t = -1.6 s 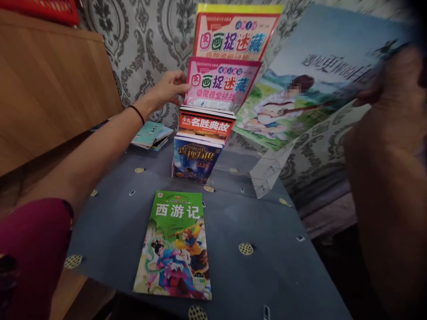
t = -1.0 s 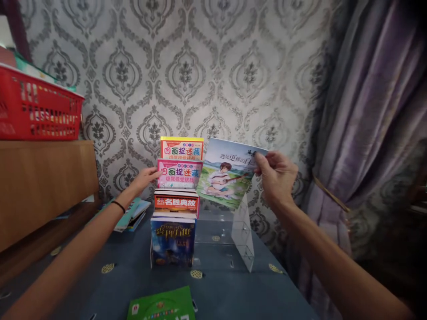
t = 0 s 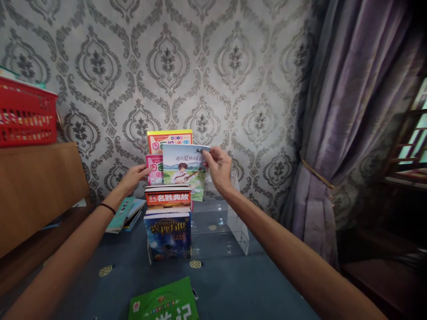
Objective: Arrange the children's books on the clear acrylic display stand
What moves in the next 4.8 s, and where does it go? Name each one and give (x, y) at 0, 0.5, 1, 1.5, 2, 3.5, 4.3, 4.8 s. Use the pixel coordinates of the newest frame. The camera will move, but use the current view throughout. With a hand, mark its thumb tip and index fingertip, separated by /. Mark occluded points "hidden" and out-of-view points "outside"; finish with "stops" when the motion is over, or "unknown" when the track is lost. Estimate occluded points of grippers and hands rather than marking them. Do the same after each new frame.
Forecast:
light blue book with guitar-playing boy: (185, 171) (177, 175) (176, 176) (172, 177) stops
right hand: (203, 150)/(206, 156) (197, 156)/(199, 162) (193, 165)/(200, 173) (188, 169)/(193, 177) (182, 173)/(189, 184) (188, 186)/(187, 189) (190, 188)/(192, 192) (194, 188)/(195, 192)

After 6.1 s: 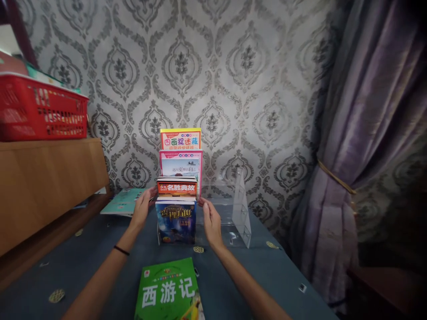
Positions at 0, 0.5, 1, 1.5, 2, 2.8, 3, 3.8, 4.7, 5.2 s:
left hand: (150, 188)/(157, 187) (141, 212)/(150, 216) (146, 197)/(151, 189) (155, 195)/(160, 185) (157, 196)/(162, 186) (156, 190)/(160, 181) (156, 191)/(162, 181) (156, 178)/(163, 179) (159, 177)/(163, 177) (152, 177)/(158, 176)
right hand: (206, 203)/(198, 198) (197, 225)/(196, 216) (194, 215)/(199, 202) (186, 205)/(194, 194) (186, 207)/(192, 196) (187, 194)/(193, 184) (185, 194)/(191, 185) (189, 194)/(192, 185) (192, 194)/(193, 184) (193, 212)/(193, 200)

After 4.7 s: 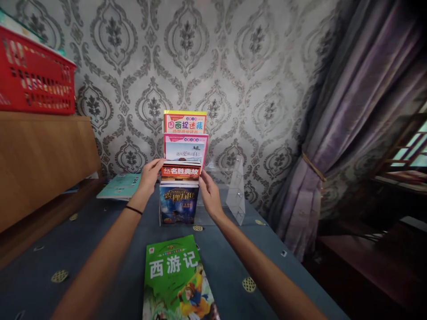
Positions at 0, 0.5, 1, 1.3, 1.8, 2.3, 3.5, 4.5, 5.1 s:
green Journey to the West book: (177, 284) (177, 284) (177, 284) (177, 284) (177, 284) (177, 284) (178, 307) (185, 286) (267, 263)
left hand: (164, 161)/(167, 161) (157, 161)/(162, 160) (165, 192)/(165, 182) (165, 193)/(163, 182) (164, 194)/(163, 182) (144, 187)/(150, 187) (169, 245)/(164, 244) (165, 230)/(157, 228) (239, 263)/(233, 237)
right hand: (199, 178)/(198, 168) (198, 195)/(196, 184) (192, 201)/(197, 187) (192, 202)/(197, 186) (192, 202)/(197, 187) (202, 198)/(203, 187) (184, 257)/(183, 241) (195, 248)/(186, 245) (286, 235)/(268, 225)

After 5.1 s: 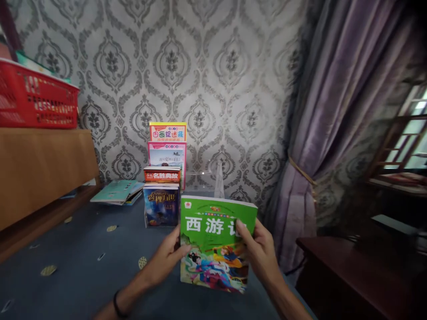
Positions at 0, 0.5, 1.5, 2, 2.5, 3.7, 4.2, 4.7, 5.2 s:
green Journey to the West book: (216, 244) (235, 246) (224, 126) (219, 134) (213, 140) (208, 147) stops
left hand: (194, 245)/(198, 227) (203, 237)/(206, 231) (201, 129)/(201, 124) (200, 136)/(199, 132) (197, 136)/(195, 132) (190, 118)/(188, 124) (182, 127)/(182, 127) (183, 127)/(183, 127) (183, 127)/(186, 125)

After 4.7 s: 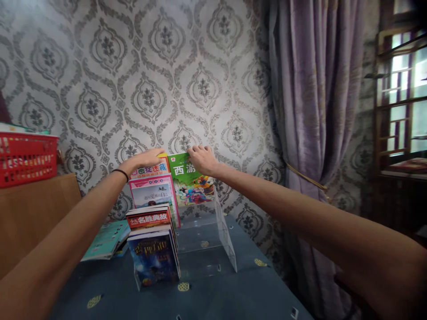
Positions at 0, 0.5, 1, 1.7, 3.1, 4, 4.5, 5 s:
teal-backed book with white illustrated front: (105, 240) (105, 240) (105, 240) (95, 244) outside outside outside outside
left hand: (162, 161)/(163, 161) (162, 162)/(166, 157) (162, 160)/(161, 159) (101, 253)/(100, 247) outside outside/(105, 302) outside outside
right hand: (191, 157)/(188, 155) (186, 160)/(181, 156) (185, 161)/(181, 156) outside outside outside outside unknown

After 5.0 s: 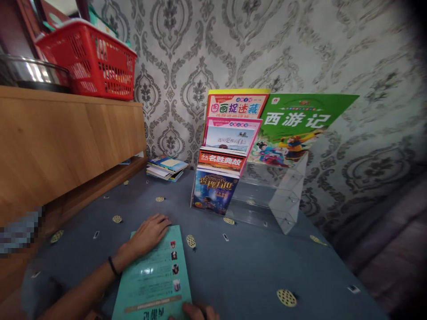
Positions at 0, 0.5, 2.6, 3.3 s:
teal-backed book with white illustrated front: (154, 277) (155, 283) (175, 264) (177, 275)
left hand: (168, 227)/(172, 227) (177, 245)/(187, 234) (165, 239)/(169, 233) (163, 241)/(169, 232)

